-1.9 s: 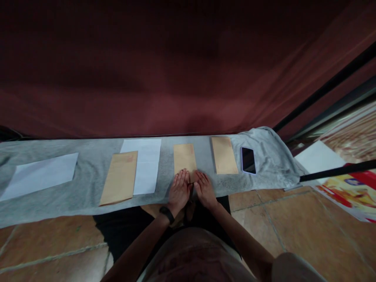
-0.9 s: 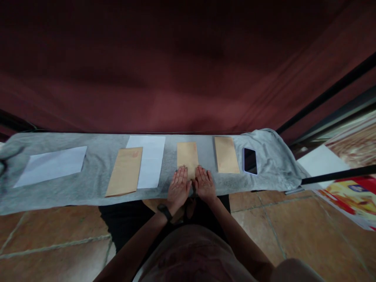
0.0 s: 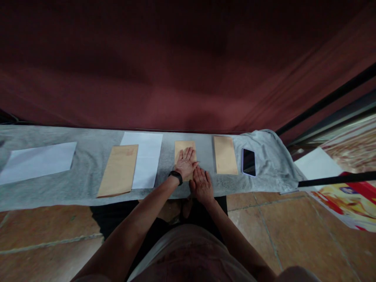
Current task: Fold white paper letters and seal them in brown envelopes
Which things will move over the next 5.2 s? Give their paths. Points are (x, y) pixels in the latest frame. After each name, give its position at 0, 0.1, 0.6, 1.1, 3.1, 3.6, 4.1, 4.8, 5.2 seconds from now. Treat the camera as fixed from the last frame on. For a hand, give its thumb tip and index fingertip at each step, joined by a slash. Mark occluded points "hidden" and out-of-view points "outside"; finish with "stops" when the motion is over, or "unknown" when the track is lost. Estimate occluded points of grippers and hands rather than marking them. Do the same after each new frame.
brown envelope: (186, 159) (186, 159) (185, 159) (185, 159) (191, 158) (225, 152) (226, 156) stops
white paper sheet: (141, 159) (141, 159) (141, 159) (141, 159) (141, 159) (141, 159) (140, 160) (172, 170) (178, 165)
left hand: (197, 163)/(195, 152) (198, 163)/(196, 152) (194, 168)/(197, 158) (193, 176)/(197, 165) (192, 176)/(189, 174) (185, 173)/(186, 168) (153, 180)/(153, 175) (186, 186)/(186, 176) (173, 175)/(172, 164)
right hand: (192, 181)/(194, 169) (192, 181)/(194, 169) (193, 181)/(194, 169) (194, 181)/(194, 170) (202, 177)/(199, 179) (229, 166)/(230, 173) (225, 173)/(222, 177) (188, 168)/(188, 168) (194, 166)/(193, 163)

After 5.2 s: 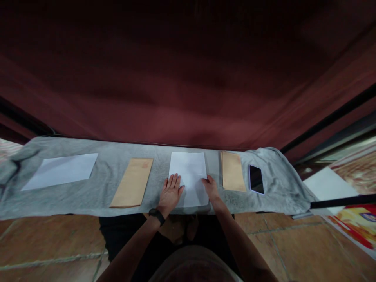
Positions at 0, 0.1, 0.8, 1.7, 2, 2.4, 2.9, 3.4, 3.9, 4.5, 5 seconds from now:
white paper sheet: (188, 178) (190, 177) (188, 177) (190, 178) (190, 180) (191, 180) (192, 185) (191, 179) stops
left hand: (183, 188)/(182, 177) (185, 185)/(185, 175) (182, 163)/(180, 154) (173, 196)/(171, 183) (175, 208)/(179, 197) (173, 204)/(179, 200) (170, 194)/(170, 190) (173, 185)/(171, 175) (186, 183)/(187, 172) (178, 182)/(174, 171) (177, 188)/(173, 177)
right hand: (203, 180)/(201, 177) (205, 178)/(206, 172) (193, 160)/(197, 153) (201, 191)/(205, 180) (205, 196)/(207, 185) (206, 206)/(205, 192) (211, 192)/(207, 190) (209, 183)/(209, 178) (189, 179)/(189, 172) (200, 181)/(207, 172) (201, 188)/(205, 178)

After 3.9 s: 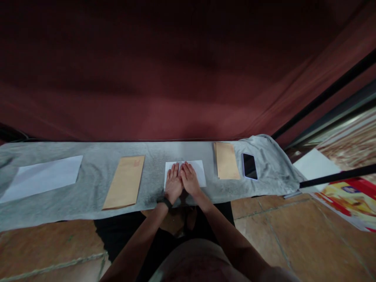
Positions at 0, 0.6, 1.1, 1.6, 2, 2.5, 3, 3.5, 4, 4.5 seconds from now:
white paper sheet: (184, 174) (184, 175) (184, 176) (186, 174) (190, 158) (181, 173) (178, 174) (179, 174) (178, 174) (180, 163)
left hand: (180, 178)/(181, 167) (173, 177)/(167, 167) (171, 184)/(167, 173) (174, 182)/(171, 173) (173, 167)/(164, 162) (167, 176)/(160, 164) (177, 176)/(174, 166) (175, 177)/(172, 166) (175, 181)/(170, 170) (162, 176)/(160, 166)
right hand: (184, 173)/(182, 166) (195, 174)/(201, 165) (196, 181)/(199, 171) (177, 195)/(181, 180) (201, 160)/(194, 156) (194, 185)/(189, 188) (182, 173)/(182, 164) (186, 171)/(188, 162) (197, 174)/(199, 166) (196, 163)/(194, 161)

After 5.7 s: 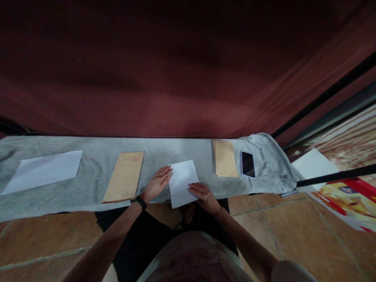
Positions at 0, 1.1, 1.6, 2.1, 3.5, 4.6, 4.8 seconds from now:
white paper sheet: (183, 183) (182, 180) (181, 171) stops
left hand: (169, 179)/(173, 172) (161, 197)/(176, 188) (169, 180)/(169, 177) (170, 177)/(166, 168) (184, 174)/(180, 164) (184, 177)/(184, 167) (185, 177)/(181, 166)
right hand: (197, 199)/(188, 190) (187, 172)/(182, 166) (195, 181)/(193, 178) (195, 176)/(194, 176) (188, 175)/(188, 165) (189, 169)/(188, 162) (189, 166)/(188, 160)

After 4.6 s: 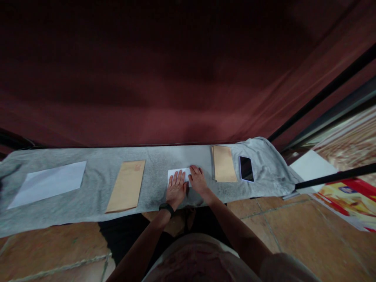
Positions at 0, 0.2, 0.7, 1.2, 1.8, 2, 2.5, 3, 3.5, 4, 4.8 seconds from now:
white paper sheet: (182, 178) (182, 178) (181, 163) (181, 178) (182, 177) (182, 177) (181, 178) (181, 178) (180, 179) (190, 168) (188, 176)
left hand: (186, 184)/(185, 173) (186, 184)/(182, 173) (176, 169)/(179, 164) (178, 187)/(181, 178) (178, 181)/(175, 170) (178, 180)/(174, 170) (190, 184)/(187, 172) (177, 180)/(175, 171) (177, 174)/(178, 173) unknown
right hand: (190, 176)/(189, 168) (189, 173)/(188, 167) (187, 165)/(184, 164) (197, 181)/(189, 177) (186, 180)/(189, 170) (189, 180)/(192, 170) (191, 190)/(190, 180) (193, 196)/(192, 184) (191, 196)/(191, 182) (195, 172)/(190, 169) (197, 180)/(196, 174)

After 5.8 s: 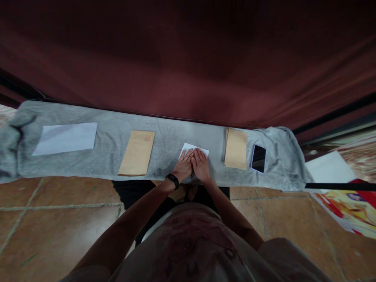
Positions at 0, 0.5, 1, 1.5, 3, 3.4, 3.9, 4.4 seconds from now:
white paper sheet: (194, 155) (194, 155) (193, 154) (194, 155) (194, 155) (194, 155) (195, 155) (203, 143)
left hand: (192, 166)/(198, 156) (189, 162)/(191, 151) (187, 159)/(185, 148) (192, 161)/(195, 151) (184, 158)/(183, 147) (188, 163)/(190, 152) (189, 152)/(192, 145) (190, 144)/(193, 143)
right hand: (193, 159)/(194, 151) (192, 159)/(194, 150) (197, 159)/(202, 150) (197, 159)/(199, 150) (203, 161)/(208, 152) (193, 164)/(195, 154) (196, 165)/(200, 155) (215, 160)/(218, 150)

